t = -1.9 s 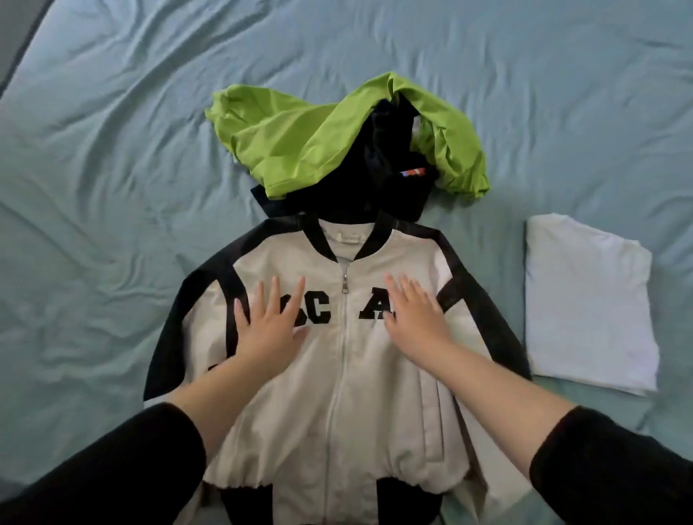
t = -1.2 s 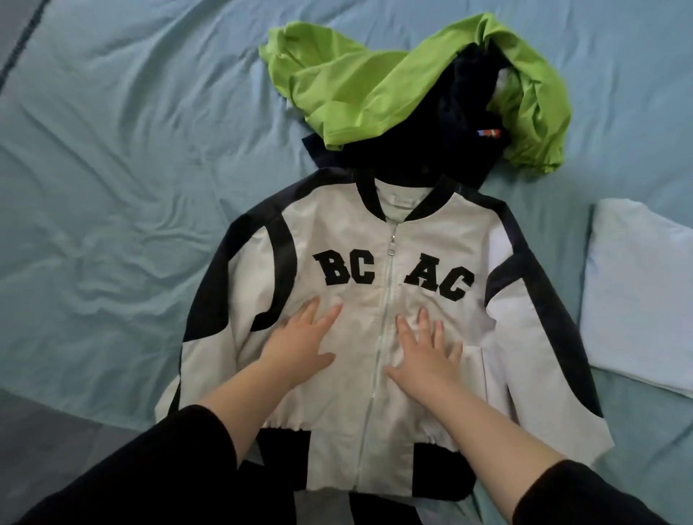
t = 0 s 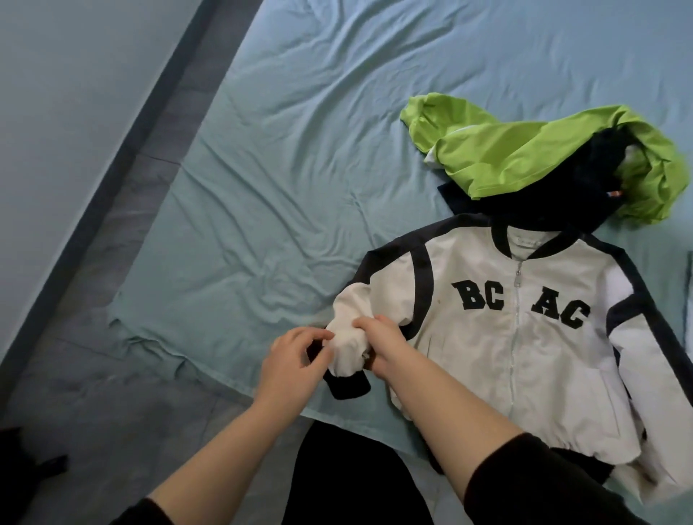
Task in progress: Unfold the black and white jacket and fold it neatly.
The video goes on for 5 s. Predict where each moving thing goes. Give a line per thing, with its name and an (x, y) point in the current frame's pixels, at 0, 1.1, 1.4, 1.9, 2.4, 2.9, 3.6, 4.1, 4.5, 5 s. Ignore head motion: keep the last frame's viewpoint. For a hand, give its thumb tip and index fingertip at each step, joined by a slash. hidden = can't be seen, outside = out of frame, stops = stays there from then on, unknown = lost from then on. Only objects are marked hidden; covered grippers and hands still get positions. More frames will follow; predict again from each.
black and white jacket: (514, 352) (463, 336) (458, 325) (447, 325) (450, 327) (503, 350) (514, 350) (500, 338) (505, 344) (506, 343)
left hand: (335, 346)/(334, 334) (221, 277)/(216, 264) (183, 259)/(186, 254) (193, 281)/(193, 281) (272, 284)/(274, 276) (402, 323)/(393, 292) (479, 332)/(474, 298) (483, 344)/(472, 292) (488, 434)/(489, 385) (491, 426)/(487, 385)
right hand: (352, 324)/(354, 320) (278, 290)/(260, 292) (280, 322)/(271, 328) (286, 309)/(280, 315) (264, 294)/(274, 268) (491, 330)/(493, 324) (561, 340)/(570, 336) (487, 343)/(503, 306) (514, 422)/(528, 388) (509, 418)/(508, 389)

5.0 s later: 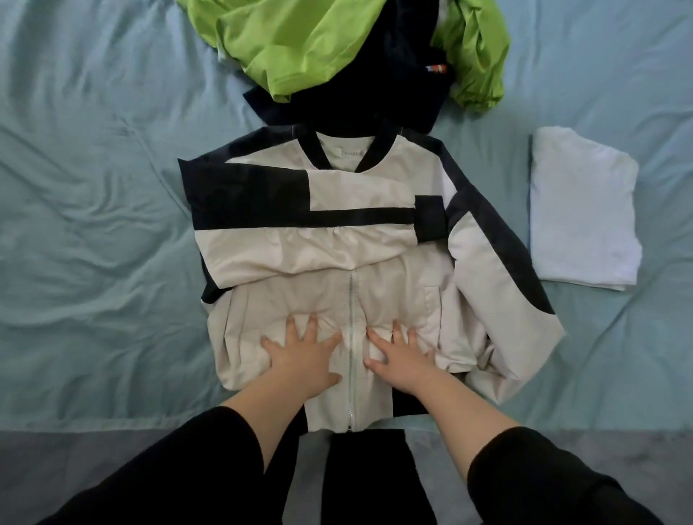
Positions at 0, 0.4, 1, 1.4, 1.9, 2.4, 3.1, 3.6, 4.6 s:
black and white jacket: (352, 276) (366, 281) (439, 290) (466, 278) (444, 248) (470, 243) (455, 241) (446, 256) (352, 279)
left hand: (340, 374)/(339, 328) (468, 381)/(461, 350) (607, 335)/(618, 324) (654, 322)/(643, 322) (555, 281)/(533, 239) (573, 277)/(551, 229) (564, 270)/(543, 222) (619, 244)/(592, 243) (236, 228)/(233, 226)
right hand: (364, 358)/(366, 326) (490, 367)/(498, 347) (644, 328)/(612, 326) outside outside outside (667, 286)/(661, 282) (580, 268)/(582, 247) (435, 230)/(401, 240)

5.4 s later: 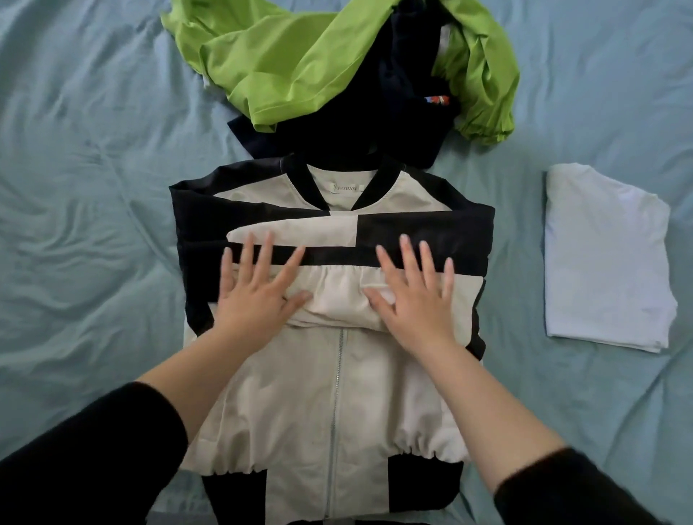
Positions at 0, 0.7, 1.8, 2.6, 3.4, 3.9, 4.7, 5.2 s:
black and white jacket: (338, 330) (338, 330) (335, 330) (346, 361) (354, 376) (340, 298) (333, 290) (337, 272)
left hand: (305, 286)/(295, 241) (303, 344)/(284, 283) (237, 481)/(227, 457) (236, 490)/(231, 499) (183, 514)/(206, 485) (220, 312)/(235, 302) (233, 322)/(210, 338) (217, 241)/(212, 264)
right hand: (373, 283)/(386, 245) (376, 328)/(392, 282) (440, 473)/(447, 445) (462, 492)/(482, 505) (510, 473)/(500, 457) (461, 328)/(452, 313) (464, 336)/(470, 340) (462, 248)/(470, 269)

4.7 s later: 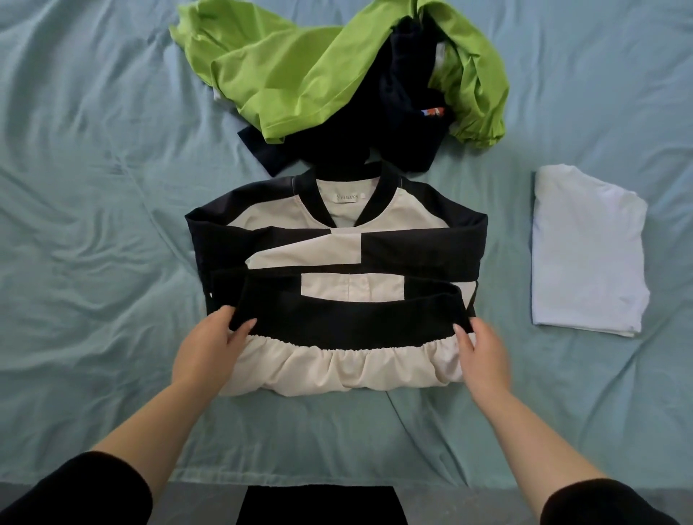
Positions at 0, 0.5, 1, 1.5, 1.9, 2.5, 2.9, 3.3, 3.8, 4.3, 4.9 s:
black and white jacket: (340, 287) (343, 271) (343, 256) (340, 245) (340, 245) (345, 299) (350, 330) (350, 330) (352, 331) (362, 333) (299, 338)
left hand: (252, 318)/(233, 333) (235, 246)/(232, 267) (238, 211)/(220, 192) (297, 240)/(284, 199) (277, 241)/(250, 200) (219, 311)/(215, 318) (320, 336)/(303, 292) (348, 343)/(329, 298) (383, 339)/(368, 295) (368, 288)/(356, 265) (254, 303)/(256, 290)
right hand: (458, 326)/(463, 329) (456, 247)/(463, 266) (452, 213)/(465, 206) (396, 229)/(405, 198) (432, 238)/(451, 209) (466, 321)/(461, 330) (390, 336)/(401, 300) (369, 339)/(379, 302) (456, 337)/(492, 322) (433, 350)/(436, 336) (253, 361)/(282, 312)

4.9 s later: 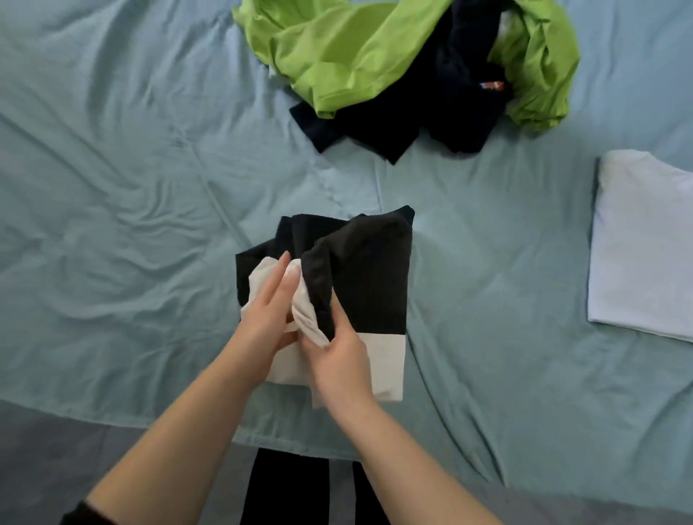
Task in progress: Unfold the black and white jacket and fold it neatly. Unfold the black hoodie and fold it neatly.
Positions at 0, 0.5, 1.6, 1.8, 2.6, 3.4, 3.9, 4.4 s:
black and white jacket: (341, 303) (304, 303) (313, 308) (286, 288) (173, 183) stops
black hoodie with colorful print: (428, 95) (428, 95) (428, 95) (428, 95) (428, 95) (429, 101) (433, 117) (439, 212)
left hand: (301, 263)/(302, 255) (267, 291)/(271, 243) (281, 311)/(246, 309) (247, 280)/(237, 275) (123, 185)/(80, 157) (373, 247)/(293, 212) (373, 250)/(297, 210) (491, 189)/(423, 185)
right hand: (295, 323)/(325, 279) (333, 297)/(332, 265) (355, 325)/(359, 335) (331, 302)/(337, 317) (238, 226)/(251, 223) (413, 138)/(441, 63) (466, 127)/(446, 112) (476, 220)/(441, 219)

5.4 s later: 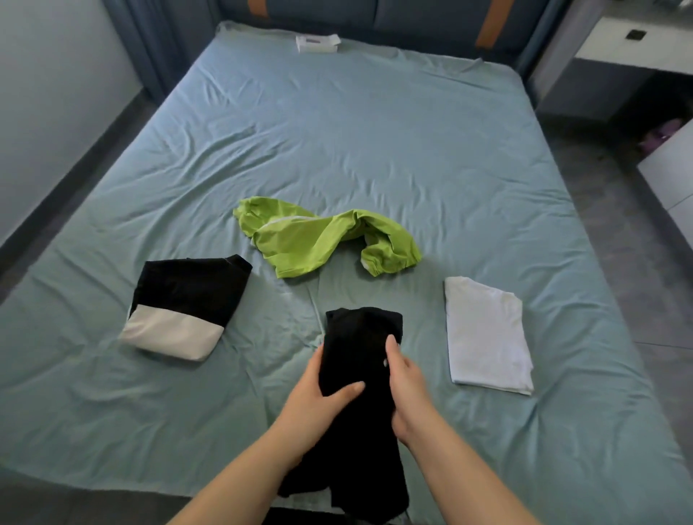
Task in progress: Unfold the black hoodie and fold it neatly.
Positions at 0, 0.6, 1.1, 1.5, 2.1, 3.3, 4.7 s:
black hoodie with colorful print: (357, 411) (365, 386) (376, 400) (350, 412) (371, 392) (351, 407) (341, 363)
left hand: (368, 382)/(347, 338) (263, 307)/(276, 306) (305, 356)/(295, 304) (361, 348)/(370, 340) (345, 369)/(341, 372) (274, 357)/(252, 362) (316, 334)/(305, 309)
right hand: (383, 335)/(367, 347) (430, 353)/(424, 360) (433, 368)/(425, 374) (351, 377)/(350, 314) (424, 328)/(400, 330) (459, 369)/(453, 367) (357, 331)/(368, 310)

